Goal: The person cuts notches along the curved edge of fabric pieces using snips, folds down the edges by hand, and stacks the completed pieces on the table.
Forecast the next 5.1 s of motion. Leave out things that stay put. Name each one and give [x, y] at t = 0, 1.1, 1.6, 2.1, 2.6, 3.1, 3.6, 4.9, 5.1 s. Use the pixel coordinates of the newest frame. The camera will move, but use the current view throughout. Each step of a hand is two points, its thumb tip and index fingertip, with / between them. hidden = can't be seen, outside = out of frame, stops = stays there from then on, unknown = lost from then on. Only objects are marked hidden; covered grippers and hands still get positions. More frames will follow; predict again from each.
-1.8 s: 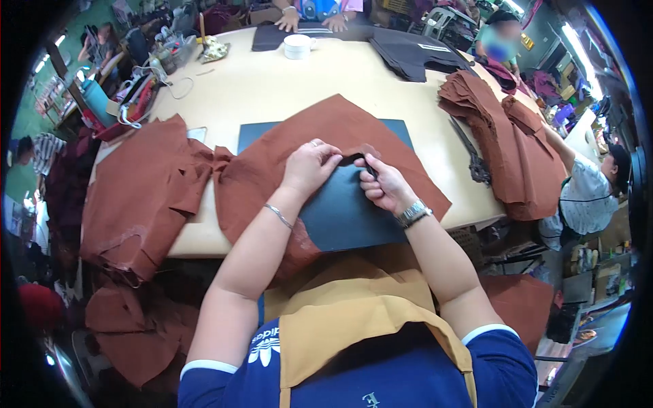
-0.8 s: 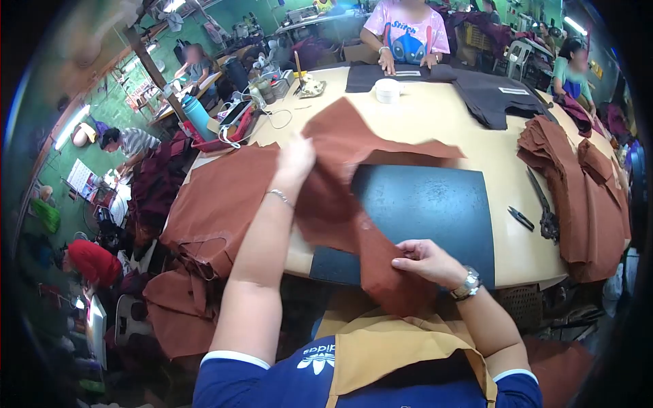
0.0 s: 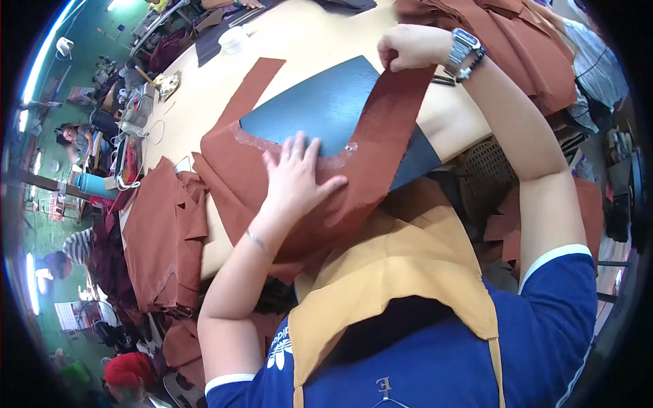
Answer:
rust-brown fabric piece: [291, 209] [310, 189] [310, 192] [304, 192] [300, 191] [296, 190] [295, 191] [359, 164] [355, 165]
left hand: [342, 184]/[310, 142] [313, 146]/[316, 140] [296, 145]/[306, 144] [293, 147]/[304, 147] [284, 143]/[295, 141] [279, 139]/[287, 136] [278, 137]/[284, 131] [316, 144]/[309, 131] [307, 152]/[308, 144]
right hand: [396, 66]/[390, 63] [357, 132]/[348, 133] [351, 146]/[341, 138] [342, 150]/[334, 140] [339, 151]/[324, 139] [337, 151]/[318, 138] [341, 147]/[328, 143] [333, 128]/[323, 112] [332, 128]/[324, 116]

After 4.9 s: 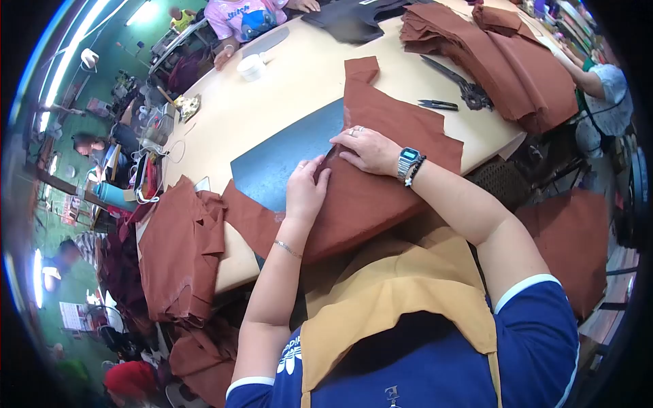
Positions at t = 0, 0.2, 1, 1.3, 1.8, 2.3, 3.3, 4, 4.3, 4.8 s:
rust-brown fabric piece: [367, 189] [365, 189] [368, 184] [362, 190] [362, 173] [362, 173] [356, 179] [302, 243] [224, 298] [147, 381]
left hand: [328, 170]/[322, 158] [320, 177]/[321, 170] [311, 196]/[311, 190] [311, 195]/[311, 190] [301, 213]/[302, 204] [289, 220]/[290, 216] [265, 225]/[271, 222] [244, 272]/[238, 262] [150, 352]/[151, 341] [127, 344]/[127, 348]
right hand: [344, 155]/[334, 140] [343, 155]/[335, 144] [334, 212]/[320, 171] [341, 164]/[341, 126] [322, 217]/[314, 190] [315, 235]/[305, 203] [306, 250]/[283, 216] [294, 261]/[272, 234] [329, 167]/[318, 150] [337, 164]/[333, 153]

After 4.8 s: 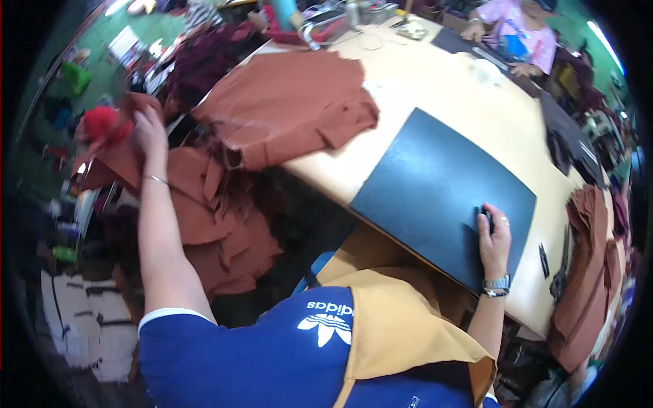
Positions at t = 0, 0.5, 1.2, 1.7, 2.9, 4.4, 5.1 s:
black thread snips: [544, 261] [544, 261] [544, 261] [544, 261] [473, 216] [475, 210] [472, 210]
rust-brown fabric piece: [128, 153] [189, 183] stops
rust-brown fabric piece: [286, 102] [286, 102] [300, 96] [437, 153] [515, 201] [506, 189] [505, 187]
left hand: [151, 108]/[147, 110] [238, 111]/[230, 103] [291, 84]/[294, 91] [485, 147]/[483, 144] [460, 173]/[458, 172] [444, 150]/[453, 159] [441, 150]/[450, 160]
right hand: [483, 216]/[487, 206] [480, 217]/[484, 209] [487, 215]/[486, 211] [459, 207]/[464, 191] [465, 216]/[474, 214] [483, 199]/[464, 199] [480, 199]/[463, 201]

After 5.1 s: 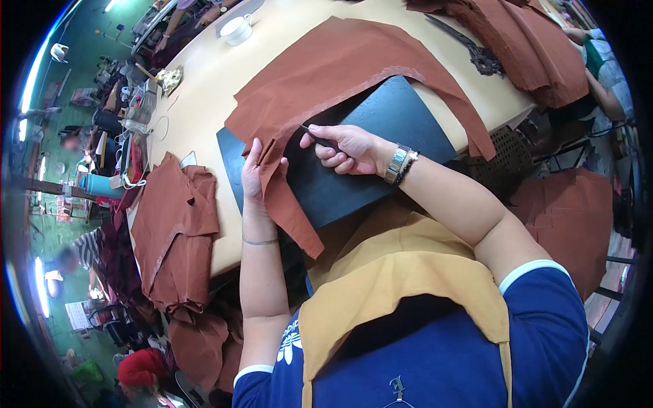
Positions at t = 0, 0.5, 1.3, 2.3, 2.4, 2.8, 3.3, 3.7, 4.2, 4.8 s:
black thread snips: [321, 140] [318, 142] [356, 103] [343, 109] [344, 108] [346, 109] [343, 109] [343, 112] [340, 110] [437, 23]
rust-brown fabric piece: [326, 82] [327, 79] [311, 105] [264, 105] [264, 106] [264, 106] [264, 106] [264, 106] [265, 105] [282, 100]
left hand: [250, 141]/[265, 135] [251, 140]/[267, 133] [251, 197]/[231, 186] [297, 118]/[295, 119] [298, 119]/[296, 119] [298, 120]/[296, 121] [298, 120]/[295, 122] [298, 120]/[295, 120] [299, 120]/[296, 121] [290, 160]/[287, 125]
right hand: [312, 126]/[306, 146] [308, 126]/[303, 148] [345, 115]/[352, 102] [336, 95]/[325, 112] [336, 93]/[325, 109] [338, 95]/[328, 111] [336, 98]/[327, 113] [334, 100]/[325, 116] [331, 98]/[323, 114] [431, 35]/[435, 27]

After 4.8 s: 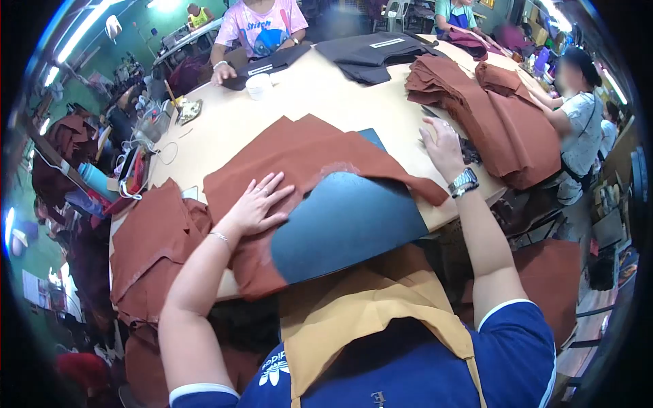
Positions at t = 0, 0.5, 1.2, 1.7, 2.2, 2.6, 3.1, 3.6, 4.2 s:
black thread snips: [430, 118] [435, 151] stops
rust-brown fabric piece: [291, 165] [281, 189] [305, 231] [308, 235] [310, 238] [307, 241] [302, 237] [304, 238] [343, 224]
left hand: [287, 218]/[290, 188] [290, 204]/[269, 169] [365, 206]/[346, 191] [333, 196]/[336, 192] [317, 196]/[332, 196] [308, 193]/[317, 193] [300, 186]/[307, 186] [294, 179]/[303, 175] [322, 256]/[324, 222]
right hand: [423, 129]/[427, 122] [371, 210]/[367, 187] [384, 135]/[372, 121] [366, 191]/[360, 190] [366, 201]/[358, 196] [353, 207]/[350, 201] [343, 201]/[333, 193] [370, 204]/[362, 197] [372, 127]/[359, 117]

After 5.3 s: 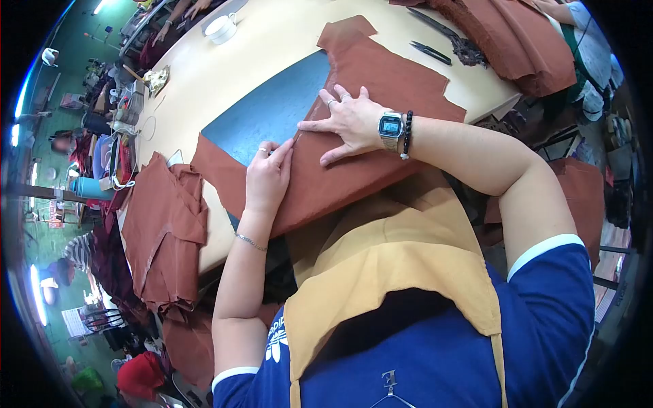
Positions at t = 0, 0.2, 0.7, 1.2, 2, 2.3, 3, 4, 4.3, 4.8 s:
rust-brown fabric piece: [347, 143] [344, 147] [340, 142] [343, 134] [343, 130] [337, 130] [233, 248] [194, 347] [186, 358] [186, 358]
left hand: [289, 151]/[291, 141] [289, 151]/[292, 141] [274, 170]/[277, 161] [264, 177]/[269, 172] [241, 185]/[245, 181] [237, 186]/[242, 177] [190, 253]/[196, 240] [199, 318]/[201, 321] [145, 296]/[142, 293] [179, 198]/[171, 204]
right hand: [322, 161]/[302, 123] [328, 133]/[323, 88] [303, 171]/[294, 143] [298, 191]/[284, 158] [291, 205]/[266, 170] [291, 203]/[275, 166] [297, 173]/[278, 141] [327, 137]/[321, 119] stops

